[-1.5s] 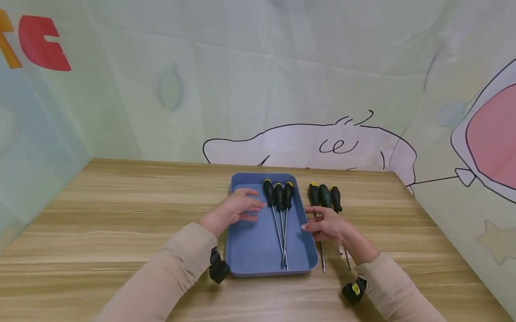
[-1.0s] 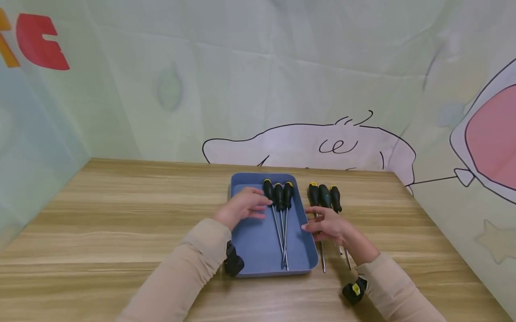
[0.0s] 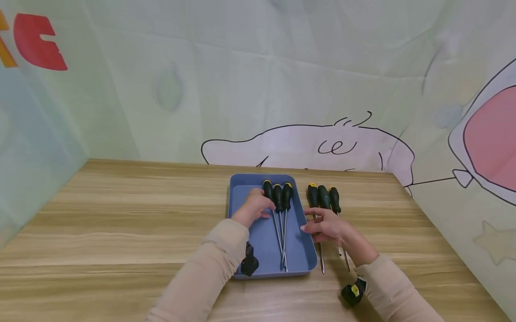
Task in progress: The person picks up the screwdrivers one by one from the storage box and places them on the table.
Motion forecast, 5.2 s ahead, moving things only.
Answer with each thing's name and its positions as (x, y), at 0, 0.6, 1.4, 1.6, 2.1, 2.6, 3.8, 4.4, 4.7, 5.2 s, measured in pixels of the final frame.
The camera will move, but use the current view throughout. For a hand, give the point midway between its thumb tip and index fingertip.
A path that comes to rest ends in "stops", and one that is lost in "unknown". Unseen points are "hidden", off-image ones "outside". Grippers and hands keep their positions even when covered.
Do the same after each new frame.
black and yellow screwdriver: (273, 214) (274, 214) (269, 216) (268, 216) (265, 216) (264, 214) (260, 210) (254, 209) (249, 208) (237, 207)
left hand: (260, 199) (262, 202) (261, 202) (259, 204) (253, 203) (255, 204) (251, 193) (244, 193) (240, 192) (228, 191)

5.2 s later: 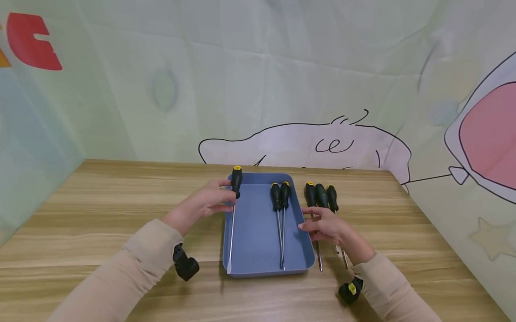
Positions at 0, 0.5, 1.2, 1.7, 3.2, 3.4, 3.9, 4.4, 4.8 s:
black and yellow screwdriver: (235, 207) (223, 208) (213, 212) (208, 215) (208, 220) stops
left hand: (226, 190) (216, 193) (205, 196) (200, 200) (199, 205) (199, 202) (201, 197) (209, 189) (216, 185)

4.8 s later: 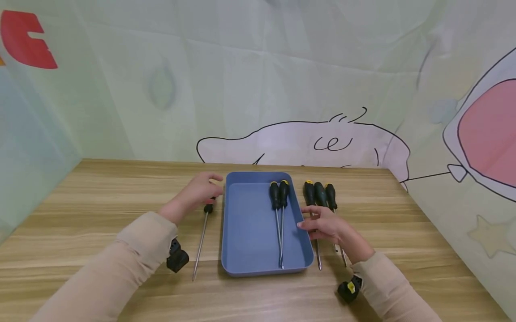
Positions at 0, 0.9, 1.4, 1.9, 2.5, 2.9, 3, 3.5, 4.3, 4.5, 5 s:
left hand: (214, 184) (231, 184) (240, 186) (248, 188) (257, 192) (259, 193) (260, 193) (266, 192) (266, 196) stops

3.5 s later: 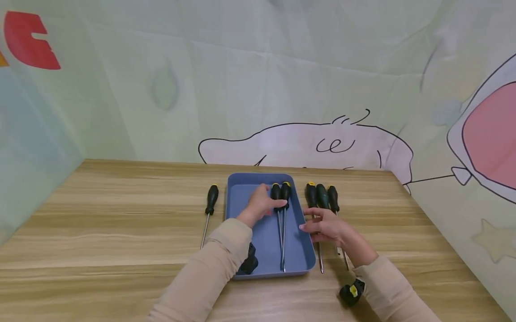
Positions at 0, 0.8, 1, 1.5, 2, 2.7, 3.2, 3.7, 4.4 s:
black and yellow screwdriver: (279, 216) (277, 216) (276, 216) (273, 215) (271, 214) (268, 213) (265, 211) (258, 210) (249, 208)
left hand: (268, 194) (268, 198) (267, 199) (265, 198) (260, 197) (258, 196) (255, 193) (249, 191) (240, 189)

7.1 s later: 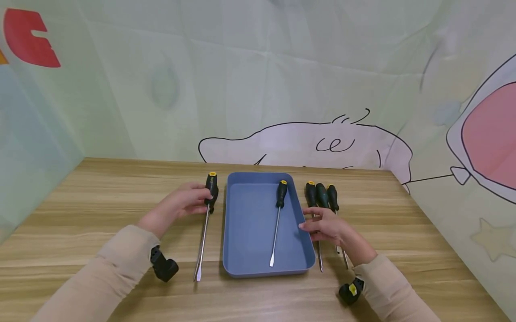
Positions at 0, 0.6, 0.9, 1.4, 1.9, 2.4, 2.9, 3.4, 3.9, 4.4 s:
black and yellow screwdriver: (207, 213) (198, 214) (195, 215) (192, 216) (190, 217) (190, 218) (192, 218) stops
left hand: (202, 193) (192, 194) (189, 195) stops

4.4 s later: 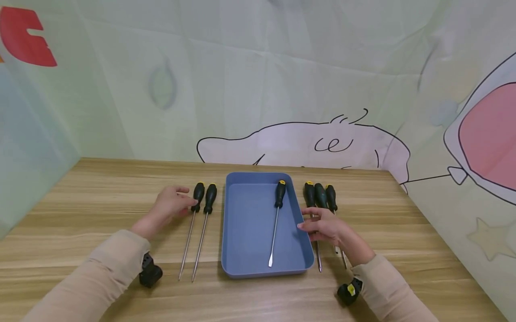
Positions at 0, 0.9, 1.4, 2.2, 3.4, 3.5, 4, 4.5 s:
left hand: (185, 197) (197, 189) (205, 185) (218, 182) (233, 182) (235, 182) (245, 184) (249, 185)

